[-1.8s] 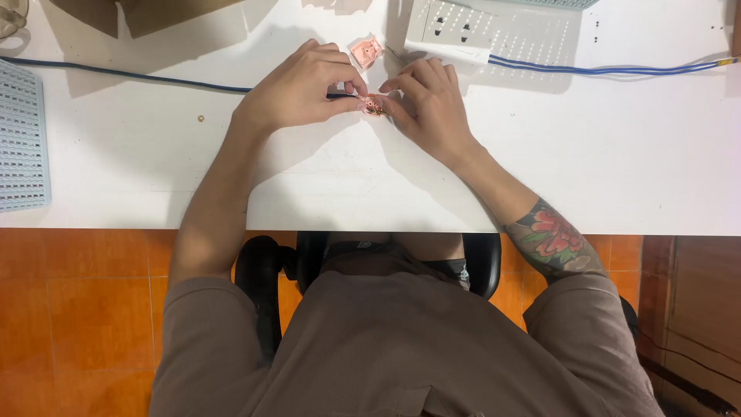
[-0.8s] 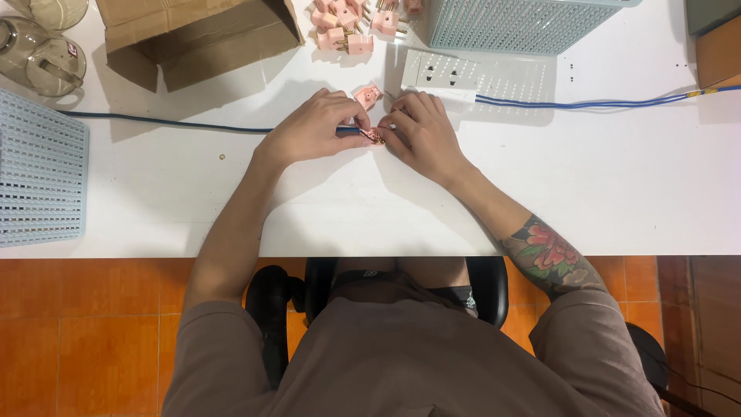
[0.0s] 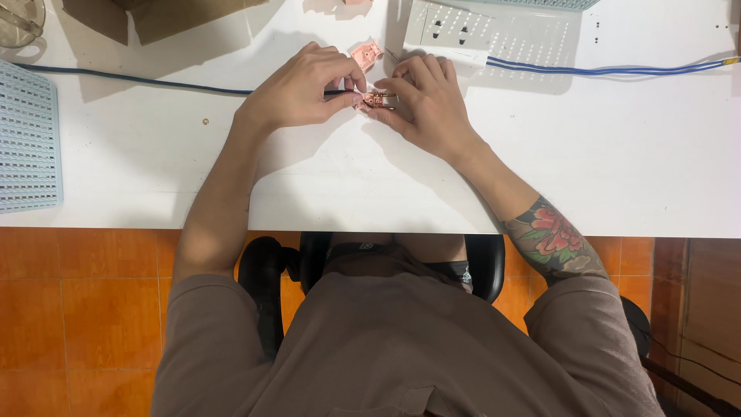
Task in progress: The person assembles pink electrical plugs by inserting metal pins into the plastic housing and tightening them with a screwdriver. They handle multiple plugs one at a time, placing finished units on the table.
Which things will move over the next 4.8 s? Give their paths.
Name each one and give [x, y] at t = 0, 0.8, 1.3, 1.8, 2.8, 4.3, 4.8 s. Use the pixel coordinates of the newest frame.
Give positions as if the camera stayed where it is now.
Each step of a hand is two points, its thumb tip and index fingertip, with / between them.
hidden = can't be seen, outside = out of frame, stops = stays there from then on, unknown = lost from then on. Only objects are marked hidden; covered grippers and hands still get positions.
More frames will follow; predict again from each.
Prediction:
dark blue cable with stripped end: [191, 86] [186, 86] [181, 70] [184, 64] stops
small pink pin retainer: hidden hidden [333, 54] [333, 54] [324, 65] [387, 85] [389, 84]
left hand: [358, 98]/[357, 96] [340, 90]/[342, 88] [325, 70]/[329, 43] [334, 50]/[341, 47] [322, 48]/[324, 58] [384, 79]/[391, 91] [387, 81]/[394, 89]
right hand: [366, 113]/[379, 86] [372, 103]/[384, 89] [378, 112]/[391, 80] [381, 109]/[391, 80] [382, 107]/[389, 82] [382, 97]/[394, 73] [385, 94]/[394, 72]

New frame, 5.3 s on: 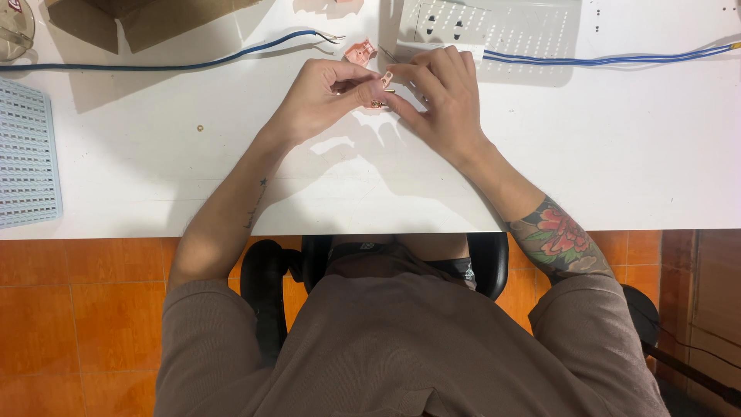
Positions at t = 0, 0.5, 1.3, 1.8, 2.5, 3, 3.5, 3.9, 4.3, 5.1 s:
clear-handled screwdriver: [395, 61] [395, 61] [395, 61] [414, 83] [429, 59] [408, 77] [402, 80] [390, 74] [385, 76] [389, 81]
small pink pin retainer: [387, 80] [377, 93] [378, 96] [376, 94] [378, 93] [377, 92] [374, 92] [376, 92] [377, 96] [377, 100]
left hand: [384, 87]/[390, 86] [369, 79]/[382, 69] [369, 105]/[369, 80] [377, 107]/[377, 85] stops
right hand: [380, 92]/[393, 73] [381, 92]/[384, 87] [373, 107]/[384, 86] [395, 92]/[407, 72] [422, 63]/[433, 46] [421, 77]/[419, 55] [407, 85]/[409, 66] [400, 77]/[387, 54] [392, 75]/[381, 45] [398, 81]/[381, 54]

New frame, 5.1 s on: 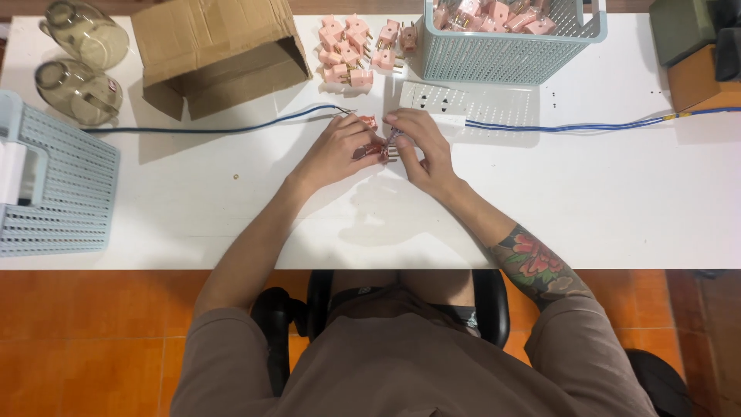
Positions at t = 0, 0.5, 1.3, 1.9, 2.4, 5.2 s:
pink plug cover: [367, 122] [367, 122] [365, 124] [360, 107] [358, 103] [366, 108]
clear-handled screwdriver: [394, 138] [398, 133] [406, 129] [391, 133] [410, 129] [410, 129]
left hand: [387, 159]/[381, 146] [389, 161]/[384, 146] [363, 132]/[356, 117] [360, 116]/[355, 105] [356, 112]/[353, 102] [366, 121]/[360, 105]
right hand: [401, 137]/[388, 118] [390, 137]/[390, 121] [411, 141]/[407, 137] [416, 136]/[401, 138] [447, 333]/[467, 337] unknown

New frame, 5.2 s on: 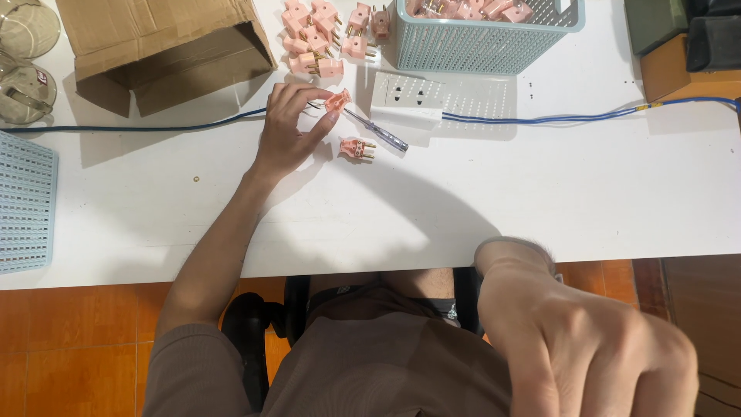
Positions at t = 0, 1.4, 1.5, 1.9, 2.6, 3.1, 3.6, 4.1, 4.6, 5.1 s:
pink plug cover: [337, 101] [351, 108] [354, 111] [363, 130] [355, 142] [354, 144] [354, 144] [354, 146] [357, 150] [364, 140]
left hand: [337, 116]/[331, 98] [347, 122]/[340, 101] [352, 126]/[345, 107] [355, 126]/[355, 120] [314, 99]/[320, 93] [320, 105]/[319, 108] [328, 120]/[324, 125] [339, 127]/[331, 129] [360, 148]/[354, 142] [358, 145]/[357, 137]

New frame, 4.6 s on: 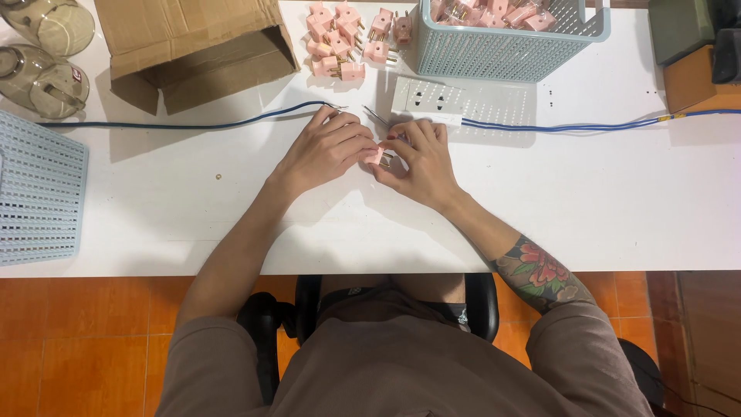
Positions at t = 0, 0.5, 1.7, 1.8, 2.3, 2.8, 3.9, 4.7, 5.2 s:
pink plug body with metal pins: [375, 156] [383, 148] [384, 146] [385, 146] [349, 105] [323, 68] [371, 119] [368, 109] [369, 107]
pink plug cover: [373, 155] [380, 146] [382, 144] [382, 144] [346, 105] [320, 68] [369, 115] [365, 108] [366, 106]
left hand: [376, 153]/[370, 147] [374, 150]/[373, 142] [376, 147]/[379, 141] [376, 148]/[379, 142] [341, 106]/[346, 106] [315, 80]/[313, 60] [373, 126]/[377, 116] [370, 122]/[370, 114] [367, 120]/[365, 108]
right hand: [368, 164]/[382, 149] [375, 159]/[389, 143] [377, 160]/[389, 141] [377, 159]/[389, 141] [382, 149]/[387, 127] [339, 130]/[345, 129] [371, 120]/[369, 118] [373, 118]/[376, 113] [379, 117]/[389, 106]

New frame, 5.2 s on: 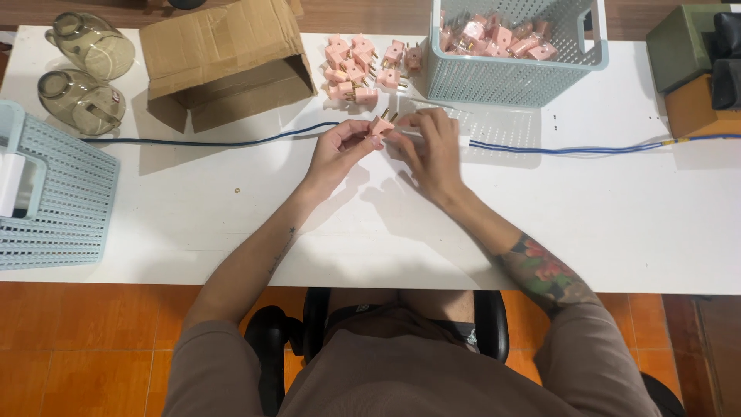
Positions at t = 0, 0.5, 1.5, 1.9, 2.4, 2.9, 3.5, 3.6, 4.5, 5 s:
pink plug body with metal pins: [381, 126] [360, 103] [366, 109] [367, 112] [368, 113] [366, 111] [370, 117] stops
pink plug cover: [379, 125] [358, 104] [364, 110] [365, 114] [365, 115] [364, 112] [368, 117] stops
clear-handled screwdriver: hidden [399, 146] [407, 147] [408, 144] [407, 144] [406, 135] stops
left hand: [379, 138]/[377, 127] [355, 117]/[353, 107] [358, 121]/[360, 113] [360, 123]/[362, 114] [361, 124]/[364, 115] [364, 127]/[362, 118] [368, 133]/[364, 122] stops
right hand: [390, 136]/[400, 125] [402, 154]/[411, 150] [399, 151]/[407, 145] [402, 150]/[409, 144] [402, 150]/[408, 142] [408, 146]/[410, 136] [410, 144]/[412, 138] [411, 141]/[408, 136] stops

